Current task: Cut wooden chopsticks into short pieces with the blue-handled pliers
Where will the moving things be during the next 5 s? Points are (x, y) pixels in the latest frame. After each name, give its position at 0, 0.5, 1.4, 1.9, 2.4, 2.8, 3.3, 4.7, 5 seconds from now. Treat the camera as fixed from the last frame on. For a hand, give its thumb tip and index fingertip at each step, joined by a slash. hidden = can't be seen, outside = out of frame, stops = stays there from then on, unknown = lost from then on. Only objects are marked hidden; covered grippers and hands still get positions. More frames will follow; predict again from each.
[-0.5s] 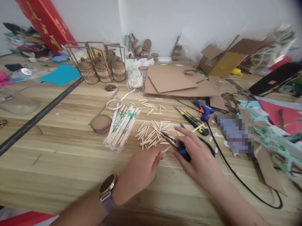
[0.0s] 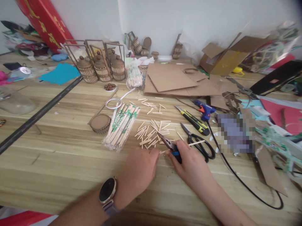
blue-handled pliers: (174, 151) (173, 150) (173, 163) (172, 165) (169, 157) (169, 156) (170, 176) (174, 160) (174, 161)
wooden chopstick: (185, 146) (188, 146) (179, 148) (174, 151) (156, 136) (157, 137) (152, 129) (169, 140) (169, 141)
left hand: (155, 155)/(154, 161) (155, 155)/(154, 162) (158, 159)/(160, 164) (163, 166)/(165, 176) (165, 146)/(163, 154) (165, 147)/(165, 158) (159, 141)/(161, 152) (168, 156)/(166, 170) (167, 157)/(167, 171)
right hand: (169, 149)/(172, 153) (169, 150)/(172, 154) (171, 164)/(161, 154) (171, 163)/(161, 152) (158, 160)/(162, 143) (158, 159)/(162, 142) (169, 161)/(161, 164) (174, 174)/(164, 166) (174, 174)/(167, 169)

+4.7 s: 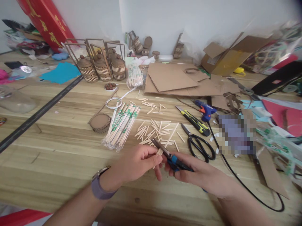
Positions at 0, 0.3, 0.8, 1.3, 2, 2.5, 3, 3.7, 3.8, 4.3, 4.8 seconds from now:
blue-handled pliers: (174, 161) (174, 161) (174, 162) (172, 161) (172, 161) (179, 147) (174, 152) (169, 155) (172, 154) (181, 159) (170, 164)
wooden chopstick: (169, 140) (169, 141) (170, 141) (171, 140) (170, 140) (160, 124) (176, 148) (177, 151) (178, 149) (171, 157) (165, 150)
bunch of short wooden pieces: (159, 153) (159, 154) (159, 154) (158, 152) (158, 152) (151, 137) hidden hidden hidden (161, 153) (158, 154)
left hand: (168, 156)/(166, 170) (167, 157)/(167, 172) (167, 157)/(167, 172) (163, 154)/(162, 165) (162, 152)/(159, 167) (152, 140)/(152, 153) unknown
right hand: (174, 175)/(163, 167) (173, 175)/(167, 170) (173, 175)/(168, 172) (168, 168)/(165, 167) (171, 174)/(165, 169) (173, 153)/(170, 151) (170, 152)/(168, 150) (171, 157)/(168, 155) (171, 155)/(169, 155) (171, 158)/(168, 155) (170, 167)/(159, 143)

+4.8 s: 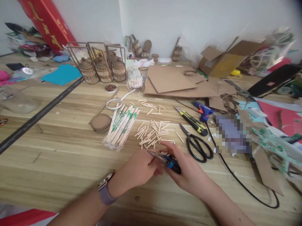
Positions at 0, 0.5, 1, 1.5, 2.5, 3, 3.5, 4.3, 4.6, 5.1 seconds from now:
blue-handled pliers: (169, 163) (178, 155) (166, 157) (181, 156) (177, 165) (176, 164) (174, 163) (175, 163) (174, 162) (176, 151)
wooden chopstick: (164, 149) (159, 143) (160, 143) (159, 146) (168, 151) (169, 152) (168, 150) (168, 151) (168, 150) (159, 143)
bunch of short wooden pieces: (158, 152) (155, 153) (155, 152) (155, 152) (161, 157) (162, 157) (160, 155) (161, 155) (160, 154) (155, 144)
left hand: (158, 159)/(162, 168) (164, 147)/(162, 158) (170, 152)/(167, 157) (165, 147)/(163, 158) (171, 158)/(167, 170) (171, 156)/(166, 170) (166, 156)/(161, 168) (165, 154)/(160, 170) (163, 154)/(158, 170) (158, 143)/(160, 155)
right hand: (169, 166)/(159, 142) (165, 155)/(164, 139) (157, 160)/(160, 138) (168, 161)/(167, 155) (169, 173)/(166, 177) (170, 174)/(166, 178) (166, 168)/(163, 173) (168, 171)/(168, 172) (165, 167)/(166, 171) (169, 156)/(167, 156)

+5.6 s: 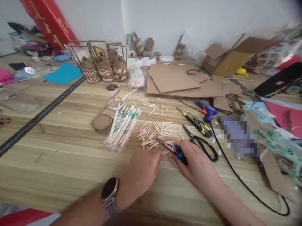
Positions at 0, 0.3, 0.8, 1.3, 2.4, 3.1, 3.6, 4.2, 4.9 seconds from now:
blue-handled pliers: (177, 153) (175, 153) (181, 151) (172, 162) (181, 152) (190, 148) (190, 148) (193, 150) (210, 150)
wooden chopstick: (166, 153) (164, 153) (167, 155) hidden (160, 156) hidden hidden hidden hidden
bunch of short wooden pieces: (163, 153) (164, 154) (165, 155) hidden (158, 156) (154, 140) stops
wooden chopstick: hidden hidden hidden hidden hidden hidden hidden (157, 121) (195, 149)
wooden chopstick: hidden hidden hidden hidden hidden hidden hidden (158, 121) (195, 150)
clear chopstick wrapper with green print: hidden hidden hidden hidden hidden hidden hidden (162, 117) (201, 151)
left hand: (160, 155)/(164, 157) (157, 157)/(158, 157) (162, 156)/(161, 164) (173, 158)/(170, 166) (168, 148)/(165, 159) (149, 130)/(151, 123) (128, 133)/(127, 136) (144, 137)/(143, 145) (165, 175)/(167, 179)
right hand: (171, 151)/(172, 150) (169, 151)/(173, 153) (172, 151)/(174, 155) (167, 164)/(163, 154) (167, 155)/(170, 139) (179, 145)/(178, 137) (179, 146)/(177, 139) (184, 145)/(179, 138) (206, 135)/(202, 145)

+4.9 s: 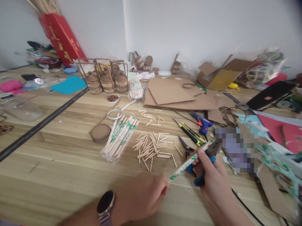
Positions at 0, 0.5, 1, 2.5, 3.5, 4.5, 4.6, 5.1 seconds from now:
blue-handled pliers: (203, 163) (190, 173) (178, 179) hidden (185, 163) (169, 175) (170, 174) (166, 189)
wooden chopstick: (189, 162) (187, 156) (171, 181) (164, 179) (176, 161) (156, 146) (154, 144) (147, 139)
wooden chopstick: (189, 163) (188, 157) (172, 181) (167, 181) (169, 201) stops
clear chopstick wrapper with green print: (188, 163) (187, 159) (173, 185) (279, 153) hidden hidden hidden hidden
left hand: (159, 190)/(161, 193) (162, 190)/(165, 195) (153, 152)/(142, 159) (147, 142)/(131, 148) (153, 153)/(157, 162) (166, 166)/(164, 172) (163, 161)/(162, 169) (157, 155)/(157, 163)
right hand: (198, 147)/(196, 158) (178, 161)/(179, 178) (164, 176)/(174, 190) unknown

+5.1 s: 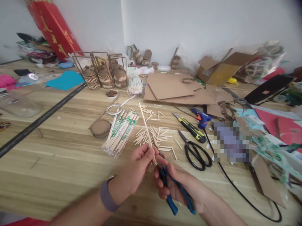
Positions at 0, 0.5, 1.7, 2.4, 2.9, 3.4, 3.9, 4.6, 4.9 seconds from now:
blue-handled pliers: (168, 179) (173, 169) (177, 176) (177, 175) (176, 175) (176, 169) (171, 156) (169, 159) (168, 159)
wooden chopstick: (148, 133) (151, 131) (174, 148) (176, 146) (174, 149) (170, 134) (178, 144) (180, 152) (180, 152)
left hand: (158, 147)/(158, 155) (158, 148)/(158, 158) (169, 174)/(176, 188) (167, 169)/(172, 182) (167, 166)/(172, 183) (159, 153)/(162, 165) (157, 159)/(160, 164) (151, 164)/(155, 169) (150, 163)/(154, 168)
right hand: (168, 164)/(156, 171) (170, 179)/(163, 172) (178, 193)/(171, 188) (179, 192)/(169, 183) (177, 193)/(171, 185) (173, 180)/(168, 175) (167, 155)/(164, 152) (166, 159)/(167, 160) (165, 158)/(166, 160)

